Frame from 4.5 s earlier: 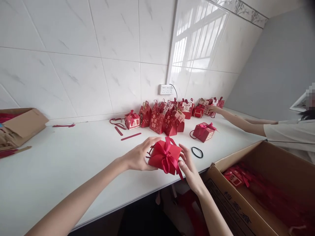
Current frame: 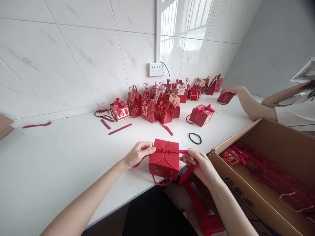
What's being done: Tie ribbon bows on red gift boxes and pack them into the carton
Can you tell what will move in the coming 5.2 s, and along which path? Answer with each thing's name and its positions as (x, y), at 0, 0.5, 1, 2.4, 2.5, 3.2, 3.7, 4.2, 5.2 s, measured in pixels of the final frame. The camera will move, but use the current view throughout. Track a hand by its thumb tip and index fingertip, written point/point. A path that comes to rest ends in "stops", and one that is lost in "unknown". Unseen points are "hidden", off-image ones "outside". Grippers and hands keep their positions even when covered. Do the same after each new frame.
left hand: (157, 149)/(144, 154) (161, 138)/(152, 140) (155, 149)/(145, 156) (151, 144)/(149, 157) (156, 148)/(150, 157) (156, 148)/(156, 153) (166, 141)/(163, 145) (170, 141)/(166, 140) (167, 149)/(166, 153)
right hand: (187, 149)/(194, 163) (185, 162)/(193, 182) (181, 145)/(186, 157) (186, 147)/(189, 156) (183, 146)/(184, 156) (169, 146)/(164, 147) (166, 147)/(162, 148) (165, 147)/(162, 152) (170, 147)/(168, 149)

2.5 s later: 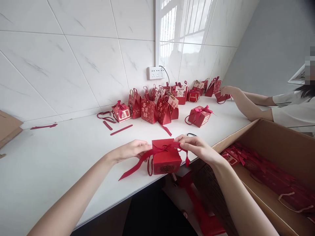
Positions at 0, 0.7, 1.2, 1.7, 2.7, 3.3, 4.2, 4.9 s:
left hand: (154, 146)/(149, 154) (154, 146)/(155, 151) (164, 139)/(161, 143) (167, 140)/(164, 139) (165, 147)/(164, 151) (163, 145)/(166, 153) (163, 146)/(164, 156) (158, 147)/(157, 153)
right hand: (179, 144)/(181, 153) (166, 144)/(162, 146) (164, 146)/(161, 147) (163, 146)/(160, 150) (168, 145)/(166, 148) (169, 144)/(167, 144) (169, 148)/(167, 149) (171, 149)/(171, 151)

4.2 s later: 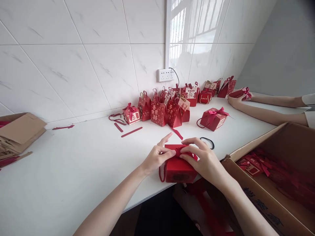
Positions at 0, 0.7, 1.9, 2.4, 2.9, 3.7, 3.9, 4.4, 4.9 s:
plain-topped red gift box with ribbon: (180, 165) (180, 163) (179, 156) (179, 161) (180, 160) (182, 159) (179, 158) (181, 160) (181, 161)
left hand: (176, 150)/(177, 160) (171, 151)/(170, 157) unknown
right hand: (183, 152)/(180, 153) (185, 154)/(185, 156) (182, 159)/(190, 161) (185, 156)/(193, 161) (188, 152)/(191, 158) (186, 149)/(191, 158) (188, 147)/(192, 156) (192, 146)/(197, 150) (180, 153)/(179, 155)

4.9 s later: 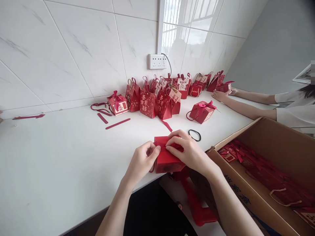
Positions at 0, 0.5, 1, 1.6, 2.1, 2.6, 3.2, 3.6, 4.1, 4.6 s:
left hand: (160, 146)/(154, 157) (158, 144)/(148, 157) (160, 146)/(154, 157) (158, 147)/(153, 157) (158, 147)/(153, 158) (156, 138)/(153, 142) (167, 134)/(163, 134) (162, 129)/(162, 131) (182, 168)/(182, 149) (182, 169)/(179, 149)
right hand: (168, 147)/(167, 149) (190, 138)/(195, 153) (181, 144)/(186, 159) (182, 143)/(189, 156) (183, 143)/(192, 154) (184, 136)/(184, 143) (171, 132)/(174, 137) (178, 124)/(183, 129) (157, 139)/(163, 142) (158, 137)/(166, 140)

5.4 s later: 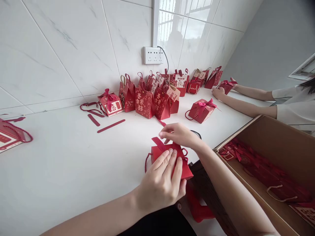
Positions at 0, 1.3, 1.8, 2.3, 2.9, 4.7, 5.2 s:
plain-topped red gift box with ribbon: (171, 162) (171, 164) (167, 163) (167, 164) (262, 210) (272, 173) (242, 161)
left hand: (184, 179)/(181, 159) (161, 162)/(147, 167) (158, 159)/(145, 162) (163, 142)/(159, 144) (239, 225)/(219, 161) (227, 163)/(229, 165) (227, 163)/(225, 166)
right hand: (160, 133)/(164, 137) (184, 155)/(194, 169) (184, 154)/(193, 166) (180, 181)/(180, 145) outside/(299, 213) (282, 168)/(262, 171) (239, 162)/(242, 163)

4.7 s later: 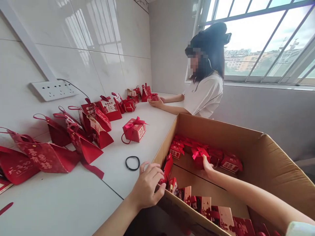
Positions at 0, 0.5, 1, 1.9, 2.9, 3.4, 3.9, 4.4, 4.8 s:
plain-topped red gift box with ribbon: (201, 158) (188, 155) (183, 156) hidden hidden hidden hidden hidden hidden
red gift box with gold lettering and ribbon: (135, 130) (135, 130) (135, 130) (131, 133) (67, 220) (91, 213) (96, 217) (89, 228) (95, 230)
left hand: (162, 184)/(165, 183) (163, 183)/(163, 188) (166, 177)/(163, 185) (161, 181)/(161, 181) outside/(70, 186) outside/(86, 174) (70, 218)/(68, 231) (58, 235)/outside outside
right hand: (202, 152)/(198, 158) (187, 157)/(189, 156) (181, 148)/(184, 152) (134, 141)/(137, 120) (79, 232)/(98, 227) (96, 205)/(108, 206) (113, 185)/(121, 178) (113, 210)/(130, 224) (157, 165)/(170, 174)

